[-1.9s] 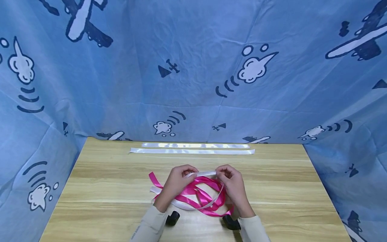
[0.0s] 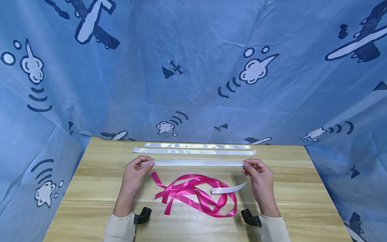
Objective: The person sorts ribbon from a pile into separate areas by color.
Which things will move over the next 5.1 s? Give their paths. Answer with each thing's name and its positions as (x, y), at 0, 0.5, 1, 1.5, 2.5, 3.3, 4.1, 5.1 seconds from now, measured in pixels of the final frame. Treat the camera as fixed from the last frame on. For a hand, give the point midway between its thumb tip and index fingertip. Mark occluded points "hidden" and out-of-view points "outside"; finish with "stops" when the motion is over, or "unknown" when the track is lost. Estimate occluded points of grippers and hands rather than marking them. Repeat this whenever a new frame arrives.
white satin ribbon: (201, 163) (197, 163) (195, 165) (193, 167) (191, 169) (191, 168) (193, 160) (194, 157)
left hand: (160, 162) (146, 160) (138, 163) (133, 165) (124, 167) (122, 166) (131, 156) (141, 153)
right hand: (250, 162) (255, 163) (262, 165) (267, 166) (274, 167) (275, 166) (270, 160) (262, 158)

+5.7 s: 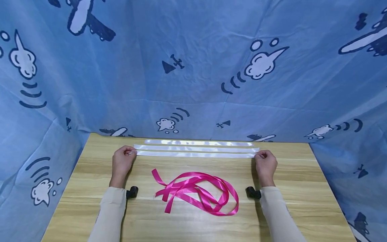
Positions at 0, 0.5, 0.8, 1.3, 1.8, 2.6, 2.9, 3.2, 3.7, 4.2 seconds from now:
left hand: (142, 151) (142, 151) (142, 151) (137, 149) (140, 151) (153, 160) (160, 164) (170, 169) (184, 173) (188, 178)
right hand: (264, 155) (264, 157) (265, 156) (271, 153) (271, 157) (248, 162) (237, 163) (223, 166) (209, 171) (204, 175)

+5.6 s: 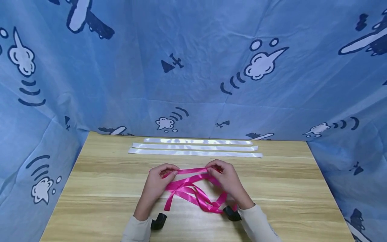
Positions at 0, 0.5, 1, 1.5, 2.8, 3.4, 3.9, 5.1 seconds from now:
pink satin ribbon: (192, 171) (193, 166) (192, 163) (191, 162) (190, 164) (189, 166) (191, 167) (192, 170)
left hand: (185, 171) (177, 167) (166, 163) (153, 162) (121, 163) (112, 162) (109, 163) (107, 163)
right hand: (213, 169) (221, 163) (229, 160) (240, 159) (271, 160) (280, 164) (287, 165) (292, 167)

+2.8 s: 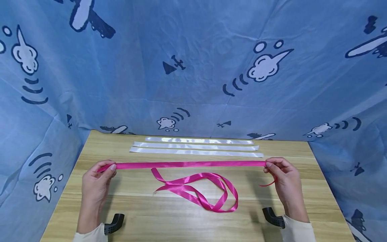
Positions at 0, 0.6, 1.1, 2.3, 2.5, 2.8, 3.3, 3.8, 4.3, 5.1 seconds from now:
left hand: (122, 163) (114, 162) (111, 163) (109, 163) (110, 163) (116, 160) (127, 154) (133, 152) stops
right hand: (272, 161) (281, 165) (288, 166) (293, 168) (292, 166) (290, 164) (281, 161) (274, 159) (270, 159) (270, 160)

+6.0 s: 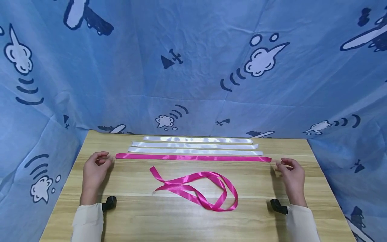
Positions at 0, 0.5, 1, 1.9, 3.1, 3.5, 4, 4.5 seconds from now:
left hand: (117, 156) (127, 161) (143, 168) (182, 170) (216, 172) (216, 174) (214, 173) (210, 171)
right hand: (286, 161) (282, 167) (267, 174) (244, 178) (222, 174) (223, 175) (227, 175) (233, 172)

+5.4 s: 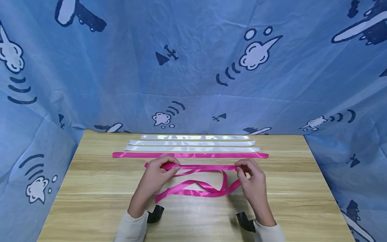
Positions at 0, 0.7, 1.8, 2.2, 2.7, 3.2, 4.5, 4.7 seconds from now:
pink satin ribbon: (207, 167) (200, 168) (193, 175) (191, 175) (190, 175) (191, 177) (191, 163) (192, 160)
pink satin ribbon: (225, 178) (229, 173) (229, 170) stops
left hand: (187, 167) (163, 167) (124, 172) (113, 172) (102, 171) (95, 172) (107, 159) (114, 155)
right hand: (243, 166) (257, 168) (277, 172) (284, 172) (291, 173) (298, 174) (287, 162) (283, 160)

